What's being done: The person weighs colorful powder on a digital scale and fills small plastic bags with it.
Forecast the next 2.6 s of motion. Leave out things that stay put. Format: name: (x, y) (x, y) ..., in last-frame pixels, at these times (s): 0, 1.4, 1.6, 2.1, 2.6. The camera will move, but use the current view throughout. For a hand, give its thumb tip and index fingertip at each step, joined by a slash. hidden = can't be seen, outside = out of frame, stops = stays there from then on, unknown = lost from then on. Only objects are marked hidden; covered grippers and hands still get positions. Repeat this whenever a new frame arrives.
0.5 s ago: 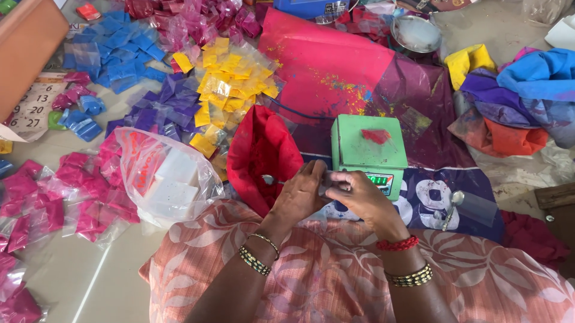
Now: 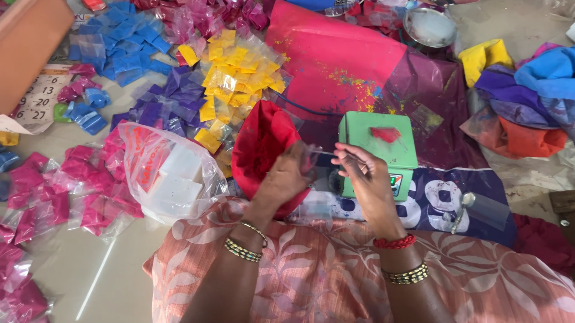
small clear plastic bag: (309, 160) (251, 137) (251, 139) (259, 147) (272, 153)
metal scooping spoon: hidden (288, 171) (291, 175) (307, 159) (311, 147)
left hand: (314, 171)/(305, 152) (266, 146)/(248, 132) (266, 149)/(248, 134) (267, 160)/(249, 135) (277, 167)/(265, 144)
right hand: (341, 154)/(335, 146) (303, 171)/(297, 166) (303, 174)/(299, 171) (329, 162)/(323, 161) (340, 144)/(332, 145)

